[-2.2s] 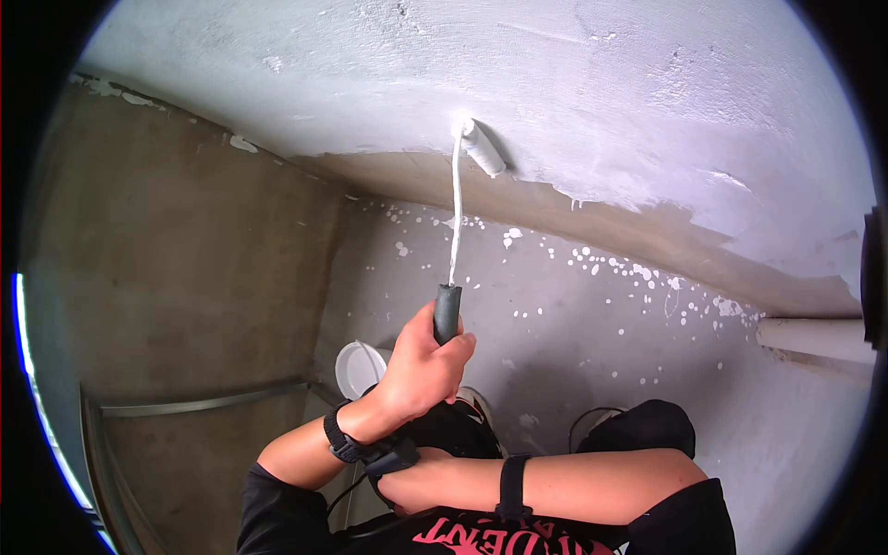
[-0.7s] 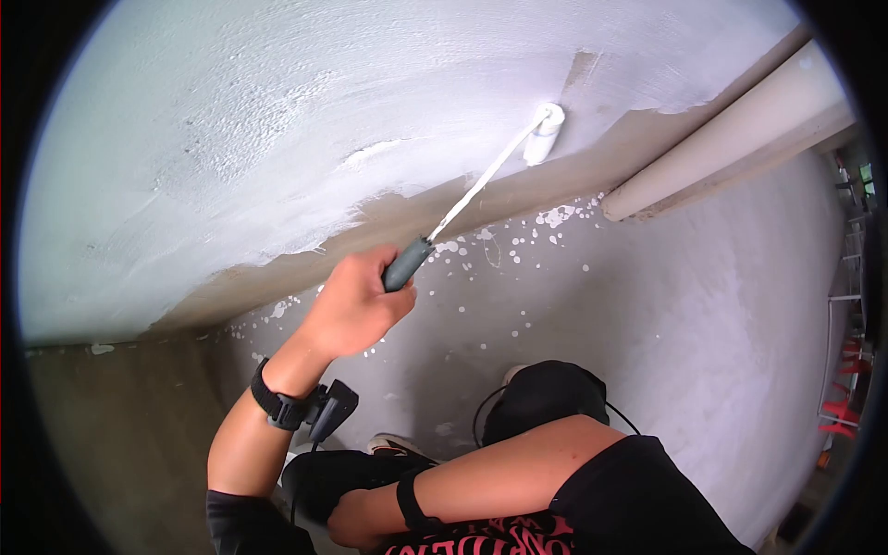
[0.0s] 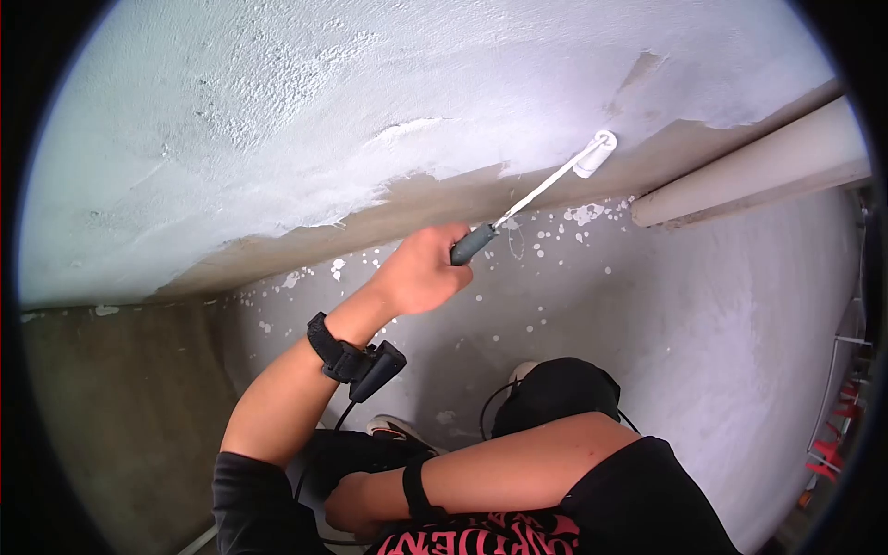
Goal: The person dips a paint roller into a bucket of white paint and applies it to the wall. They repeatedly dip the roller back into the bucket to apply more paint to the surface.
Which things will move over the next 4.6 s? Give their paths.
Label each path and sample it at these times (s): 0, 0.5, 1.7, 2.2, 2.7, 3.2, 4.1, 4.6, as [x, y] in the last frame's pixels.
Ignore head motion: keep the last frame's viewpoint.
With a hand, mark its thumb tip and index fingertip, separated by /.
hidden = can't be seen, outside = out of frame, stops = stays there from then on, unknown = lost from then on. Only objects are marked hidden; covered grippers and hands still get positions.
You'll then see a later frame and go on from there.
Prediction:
paint roller with grey handle: [538, 190] [366, 236] [221, 311] [324, 270] [282, 275] [214, 304] [286, 281] [326, 251]
left hand: [461, 271]/[455, 266] [308, 323]/[301, 320] [227, 386]/[221, 387] [280, 338]/[277, 329] [249, 348]/[242, 344] [208, 369]/[202, 368] [245, 377]/[224, 371] unknown
right hand: [367, 531]/[361, 521] [348, 532]/[348, 526] [341, 530]/[344, 528] [352, 537]/[351, 532] [354, 542]/[350, 535] [343, 535]/[345, 534] [328, 527]/[322, 524] unknown

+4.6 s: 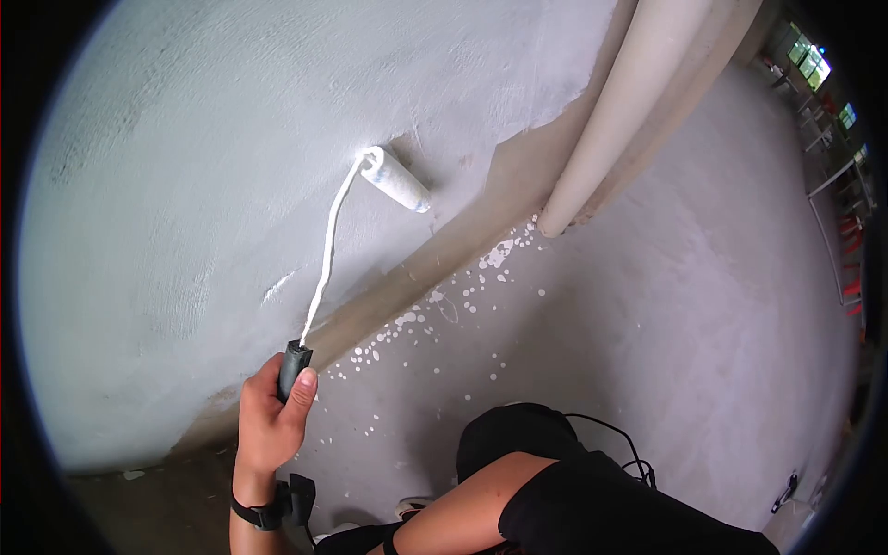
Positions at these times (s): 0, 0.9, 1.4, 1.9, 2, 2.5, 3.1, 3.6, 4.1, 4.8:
paint roller with grey handle: [282, 383] [348, 278] [432, 333] [456, 288] [455, 286] [457, 282] [459, 285] [448, 266] [440, 261] [409, 219]

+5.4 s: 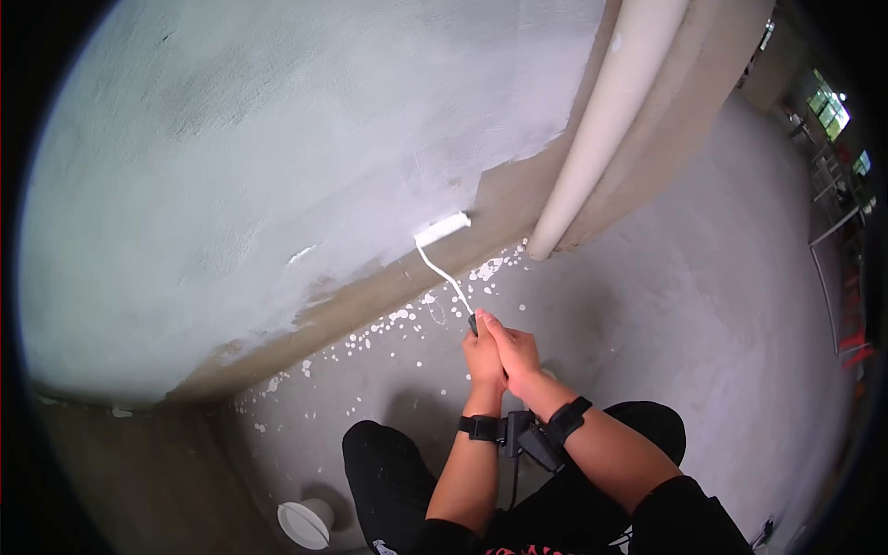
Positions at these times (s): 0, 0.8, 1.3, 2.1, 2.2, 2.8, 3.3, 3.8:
paint roller with grey handle: [448, 277] [470, 268] [465, 254] [467, 250] [467, 250] [443, 197] [460, 254] [452, 265]
left hand: [478, 310]/[497, 328] [508, 309]/[526, 318] [501, 295]/[516, 303] [505, 285]/[520, 300] [505, 285]/[521, 300] [489, 244]/[507, 261] [497, 290]/[511, 309] [483, 306]/[501, 322]
right hand: [487, 316]/[481, 333] [525, 325]/[525, 334] [512, 307]/[511, 317] [517, 298]/[515, 308] [517, 298]/[515, 307] [496, 263]/[490, 271] [507, 302]/[504, 316] [498, 322]/[504, 335]

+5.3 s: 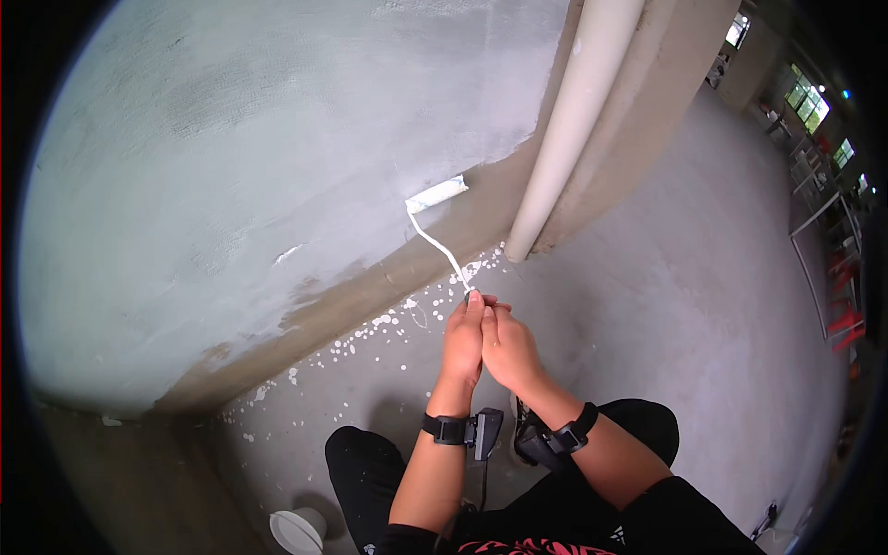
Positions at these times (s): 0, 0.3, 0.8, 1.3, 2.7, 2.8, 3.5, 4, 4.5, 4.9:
paint roller with grey handle: [443, 248] [462, 234] [465, 225] [465, 225] [502, 221] [523, 197] [547, 168] [549, 63] [541, 142] [548, 159]
left hand: [473, 293]/[494, 301] [494, 276]/[513, 285] [506, 261]/[520, 272] [507, 259]/[520, 273] [454, 312]/[482, 323] [434, 335]/[458, 344] [370, 357]/[386, 359] [322, 352]/[332, 352] [209, 527]/[219, 529] [298, 522]/[293, 530]
right hand: [487, 311]/[488, 319] [509, 290]/[508, 302] [519, 270]/[516, 285] [521, 266]/[515, 278] [559, 300]/[576, 287] [578, 278]/[591, 265] [585, 257]/[565, 267] [574, 119]/[555, 156] [550, 170]/[535, 193] [552, 172]/[539, 196]

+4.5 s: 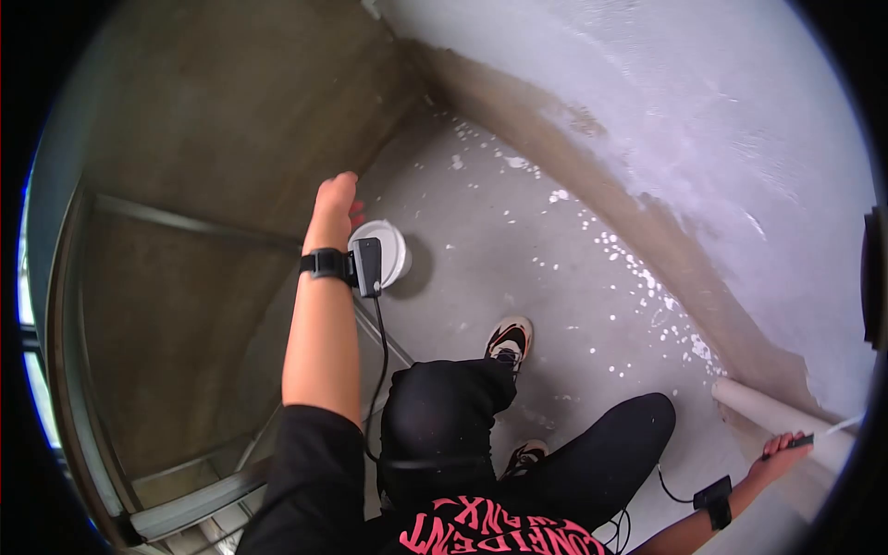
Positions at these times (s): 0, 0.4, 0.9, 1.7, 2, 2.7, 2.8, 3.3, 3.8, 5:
paint roller with grey handle: [830, 430] [819, 437] [815, 443] [683, 341] [636, 293] [627, 314] [626, 325] [617, 359] [647, 327] [643, 350]
white paint bucket: [384, 254] [379, 251] [416, 264] [576, 293] stops
left hand: [357, 175]/[358, 185] [404, 259]/[388, 253] [394, 235]/[390, 248] [568, 267]/[566, 275] [545, 283]/[541, 290] [542, 280]/[537, 290] [540, 281]/[536, 290] [543, 281]/[538, 291] [550, 280]/[547, 291] [542, 283]/[544, 292]
right hand: [813, 442]/[799, 433] [810, 442]/[796, 436] [800, 458]/[789, 449] [681, 390]/[669, 412] [650, 327]/[649, 354] [634, 348]/[628, 374] [632, 360]/[626, 385] [617, 398]/[608, 420] [639, 375]/[639, 385] [629, 395]/[628, 405]

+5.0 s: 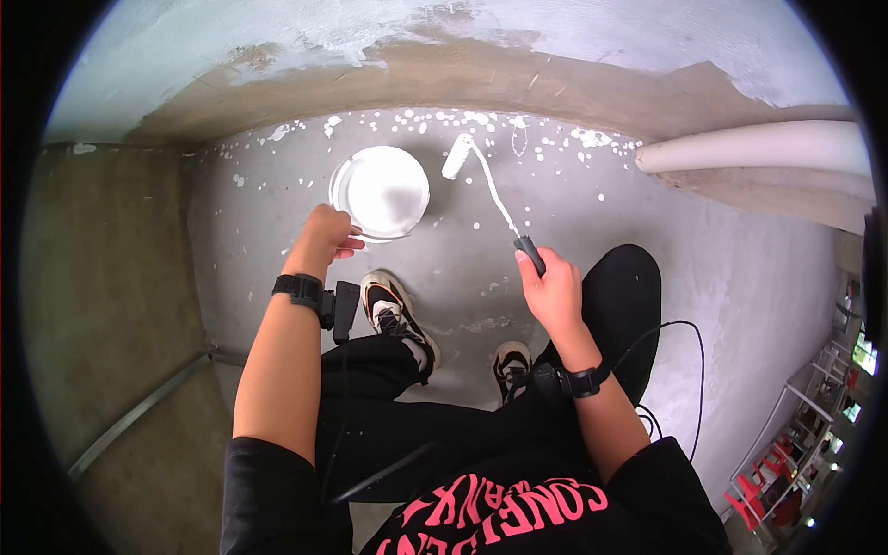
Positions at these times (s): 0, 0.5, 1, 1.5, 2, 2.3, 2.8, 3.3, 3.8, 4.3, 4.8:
paint roller with grey handle: [495, 196] [463, 211] [461, 245] [463, 246] [473, 239] [464, 228] [439, 177] [463, 142] [319, 142] [287, 200] [318, 225]
white paint bucket: [382, 193] [382, 194] [382, 192] [380, 192] [380, 192] [380, 193] [380, 194] [363, 192] [353, 189] [375, 193] [372, 196]
left hand: [343, 222]/[355, 227] [348, 214]/[360, 222] [346, 215]/[357, 219] [341, 221]/[351, 225] [339, 221]/[347, 227] [344, 220]/[349, 226] [355, 211]/[358, 219] [395, 210]/[392, 204] [371, 224]/[389, 232] [313, 234]/[333, 244] [313, 254]/[332, 269]
right hand: [520, 254]/[532, 263] [495, 258]/[507, 254] [496, 298]/[507, 296] [501, 300]/[506, 300] [501, 295]/[501, 314] [489, 278]/[486, 298] [467, 220]/[464, 240] [490, 212]/[477, 231] [385, 240]/[377, 243] [397, 172]/[411, 166] [386, 165]/[389, 171]

